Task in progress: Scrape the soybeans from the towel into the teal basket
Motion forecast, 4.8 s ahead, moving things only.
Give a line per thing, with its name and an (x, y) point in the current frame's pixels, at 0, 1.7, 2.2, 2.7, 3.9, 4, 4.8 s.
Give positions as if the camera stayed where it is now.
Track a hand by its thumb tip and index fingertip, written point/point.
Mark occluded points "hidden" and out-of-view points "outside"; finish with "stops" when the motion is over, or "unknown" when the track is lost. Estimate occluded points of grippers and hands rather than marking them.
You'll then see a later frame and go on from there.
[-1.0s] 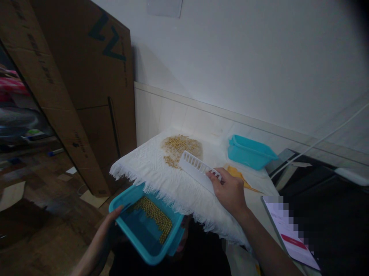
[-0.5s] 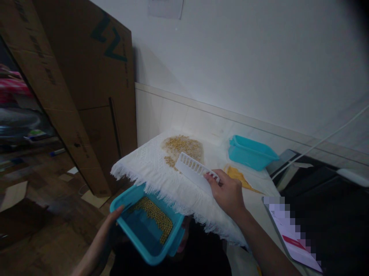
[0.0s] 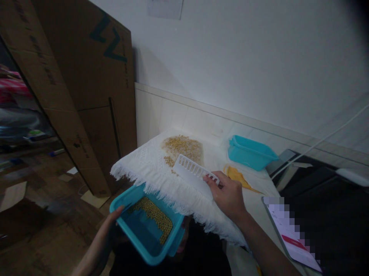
white slotted plastic scraper: (195, 173) (170, 192) (218, 168) (207, 170) (207, 180) (206, 181) (203, 177)
right hand: (207, 177)/(206, 180) (186, 194)/(185, 198) (227, 169)/(227, 173) (217, 173)/(216, 177) (219, 186)/(218, 189) (218, 187)/(217, 190) (216, 182)/(214, 186)

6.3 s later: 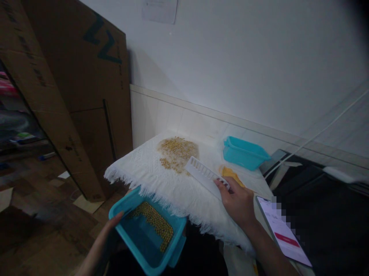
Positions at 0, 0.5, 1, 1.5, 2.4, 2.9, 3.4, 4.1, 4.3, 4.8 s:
white slotted plastic scraper: (206, 176) (199, 177) (197, 178) (199, 181) (196, 183) (180, 198) (193, 171) (190, 172) (189, 173) (193, 178)
right hand: (217, 179)/(216, 183) (210, 180)/(210, 184) (209, 181)/(209, 185) (213, 184)/(213, 188) (209, 187)/(207, 190) (197, 198)/(196, 200) (203, 173)/(202, 178) (200, 174)/(199, 178) (199, 175)/(198, 179) (203, 182)/(203, 186)

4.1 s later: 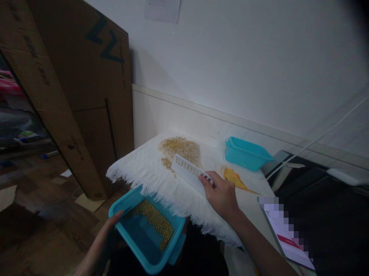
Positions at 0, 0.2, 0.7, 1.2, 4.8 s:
white slotted plastic scraper: (192, 172) (191, 173) (195, 178) (191, 180) (175, 172)
left hand: (128, 205)/(133, 200) (130, 203)/(134, 198) (125, 206)/(132, 205) (123, 208)/(130, 210) (120, 206)/(128, 209)
right hand: (202, 175)/(201, 178) (201, 175)/(200, 179) (206, 182)/(205, 186) (201, 184)/(201, 188) (186, 176)/(184, 181)

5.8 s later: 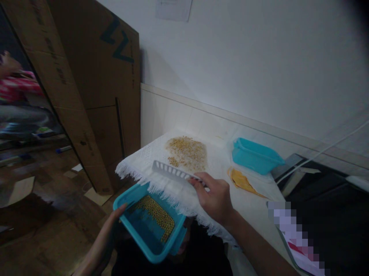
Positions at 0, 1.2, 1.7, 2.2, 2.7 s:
white slotted plastic scraper: (176, 176) (190, 169) (187, 171) (181, 166) (177, 169)
loose soybeans: (174, 162) (170, 163) (170, 165) (168, 166) (165, 170)
right hand: (192, 178)/(189, 181) (201, 171)/(200, 175) (198, 174)/(197, 178) (190, 170)/(189, 173) (188, 171)/(186, 174)

